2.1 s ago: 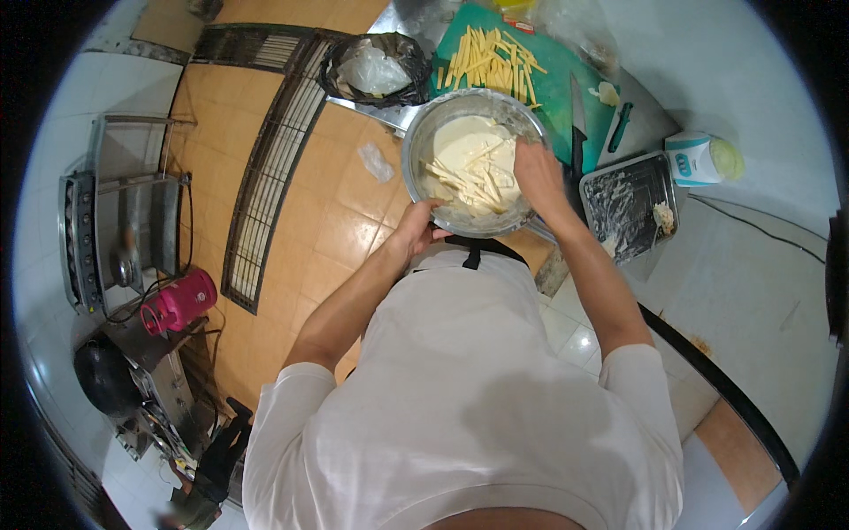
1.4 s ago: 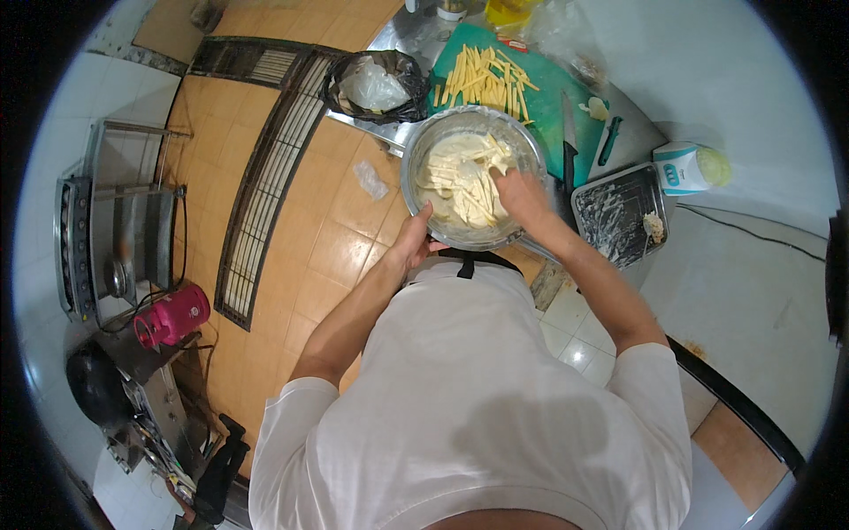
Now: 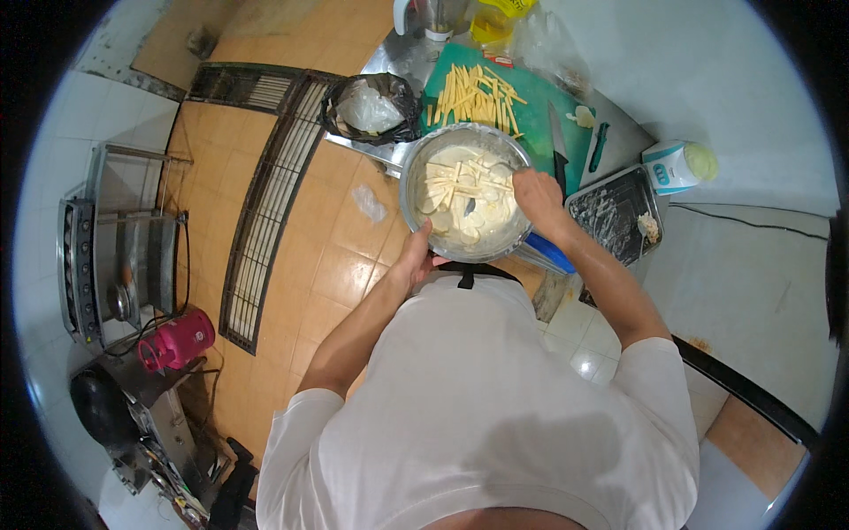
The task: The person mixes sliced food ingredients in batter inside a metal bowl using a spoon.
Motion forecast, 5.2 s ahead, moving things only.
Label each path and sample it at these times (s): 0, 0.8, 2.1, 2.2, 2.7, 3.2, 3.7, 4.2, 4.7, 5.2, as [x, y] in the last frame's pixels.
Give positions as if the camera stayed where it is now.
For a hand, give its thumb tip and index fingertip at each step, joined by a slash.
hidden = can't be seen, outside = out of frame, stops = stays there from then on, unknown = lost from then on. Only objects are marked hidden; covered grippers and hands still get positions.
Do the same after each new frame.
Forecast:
metal spoon: [505, 176] [510, 172] [510, 194] [516, 173] [511, 203] [513, 189] [503, 206] [515, 186] [514, 202] [514, 196]
right hand: [521, 183]/[522, 188] [524, 190]/[524, 189] [519, 193]/[521, 197] [531, 186]/[530, 187] [526, 200]/[526, 203] [527, 193]/[529, 195] [520, 203]/[522, 207] [531, 190]/[532, 195] [525, 199]/[527, 200] [528, 205]/[530, 208]

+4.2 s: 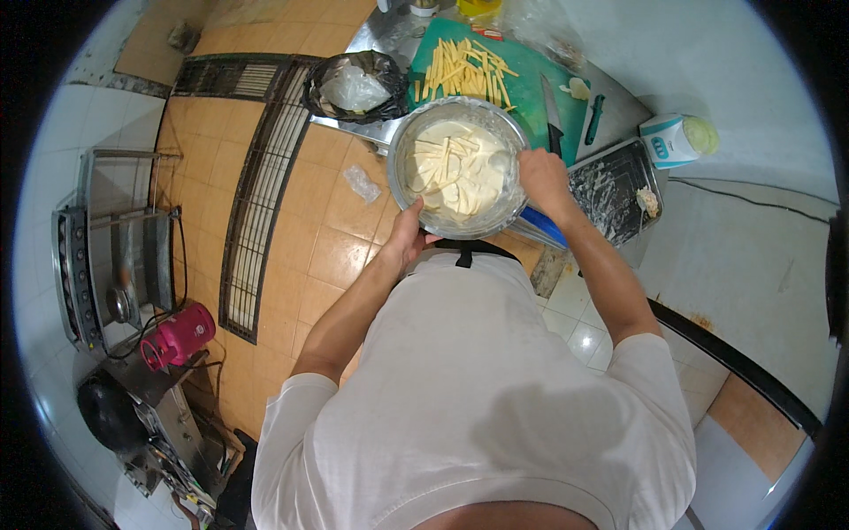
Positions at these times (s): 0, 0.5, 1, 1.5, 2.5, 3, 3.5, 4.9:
metal spoon: [509, 158] [509, 174] [508, 168] [511, 157] [482, 167] [467, 168] [472, 155] [462, 197]
right hand: [526, 162]/[527, 167] [520, 171]/[522, 172] [524, 177]/[526, 180] [525, 165]/[528, 171] [494, 174]/[494, 177] [486, 173]/[477, 170] [487, 166]/[484, 164] [479, 209]/[478, 206]

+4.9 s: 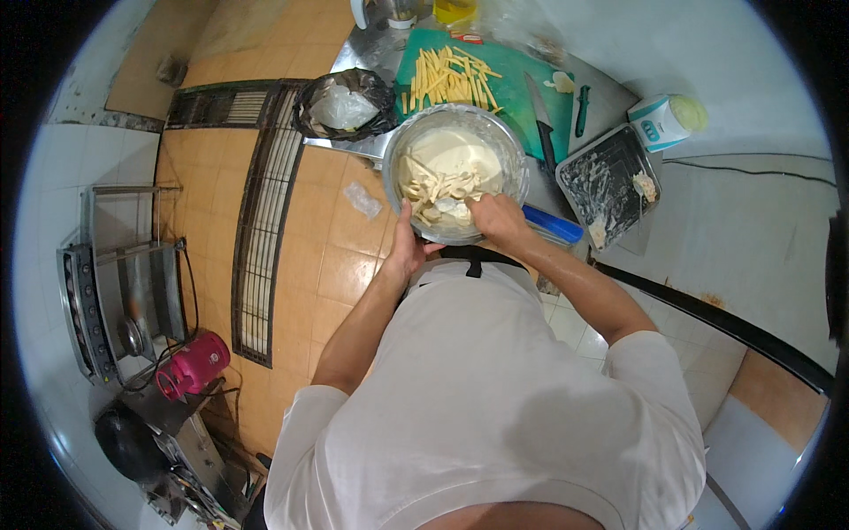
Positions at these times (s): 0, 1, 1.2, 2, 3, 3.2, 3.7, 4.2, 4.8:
metal spoon: [460, 203] [456, 187] [457, 191] [458, 172] [489, 176] [466, 193] [490, 171] [478, 155] [481, 180]
right hand: [479, 213]/[478, 210] [481, 198]/[467, 190] [478, 201]/[472, 195] [477, 171]/[462, 167] [507, 181]/[506, 183] [492, 196]/[482, 194] [501, 175]/[505, 179] [489, 164]/[486, 160] [488, 189]/[488, 188]

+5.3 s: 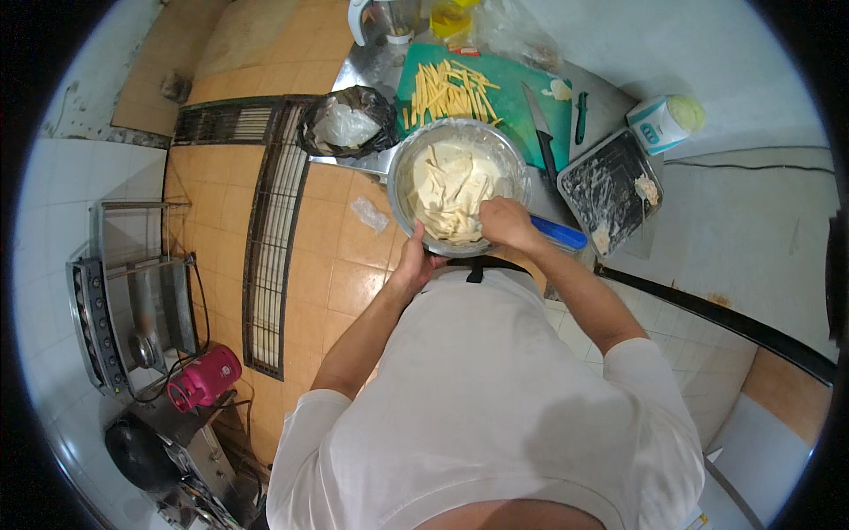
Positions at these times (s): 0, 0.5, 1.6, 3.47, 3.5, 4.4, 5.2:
metal spoon: [479, 215] [476, 164] [456, 200] [439, 177] [433, 184] [467, 233] [507, 184]
right hand: [489, 222]/[491, 221] [479, 177]/[481, 181] [472, 206]/[467, 204] [451, 188]/[444, 180] [445, 192]/[437, 184] [482, 234]/[474, 229] [526, 190]/[515, 183]

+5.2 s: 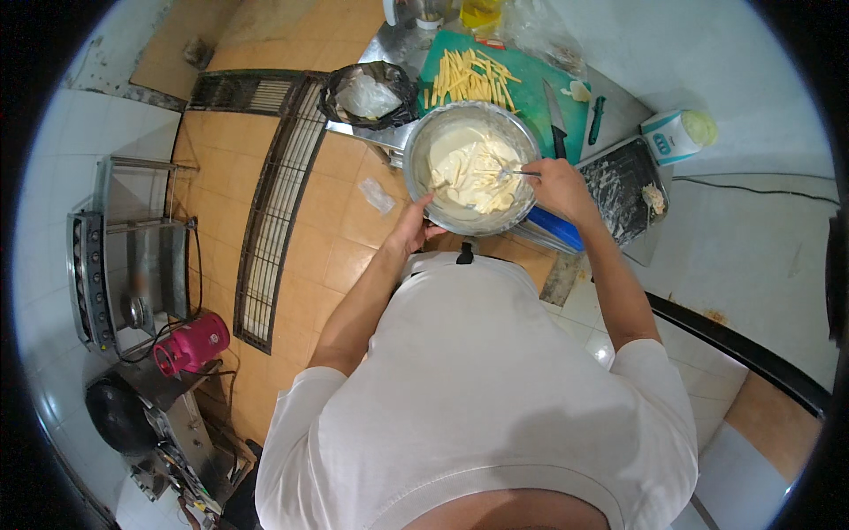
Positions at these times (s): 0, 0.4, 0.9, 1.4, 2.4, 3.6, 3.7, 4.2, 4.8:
metal spoon: [519, 172] [502, 189] [518, 157] [486, 200] [480, 206] [483, 197] [484, 204] [499, 215] [491, 225]
right hand: [536, 179]/[526, 172] [522, 192]/[518, 193] [526, 175]/[523, 173] [497, 214]/[496, 208] [493, 224]/[494, 216] [508, 212]/[500, 207] [500, 211]/[493, 206] [514, 233]/[510, 222] [523, 231]/[526, 231]

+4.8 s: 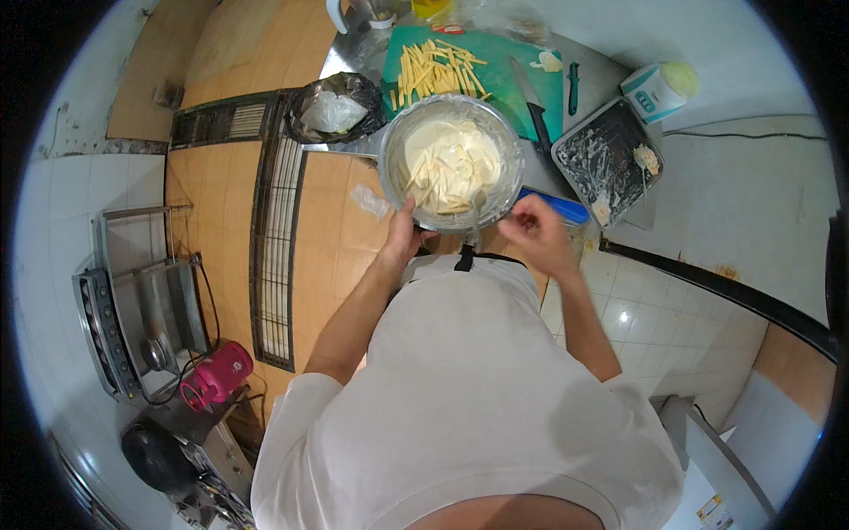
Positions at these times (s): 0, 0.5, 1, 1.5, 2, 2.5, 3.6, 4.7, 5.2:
metal spoon: [476, 219] [444, 193] [443, 193] [408, 196] [481, 179] [473, 184] [467, 174] [462, 170] [477, 139]
left hand: [410, 195]/[423, 196] [424, 200]/[427, 194] [427, 202]/[437, 200] [431, 215]/[433, 200] [429, 207]/[433, 199] [423, 199]/[432, 197] [419, 193]/[432, 193] stops
right hand: [509, 220]/[513, 219] outside/[631, 507] [503, 371]/[468, 346] [424, 194]/[420, 189] [507, 171]/[504, 170] [492, 186]/[495, 188] [492, 187]/[492, 186] [482, 181]/[487, 185] [495, 149]/[498, 154]

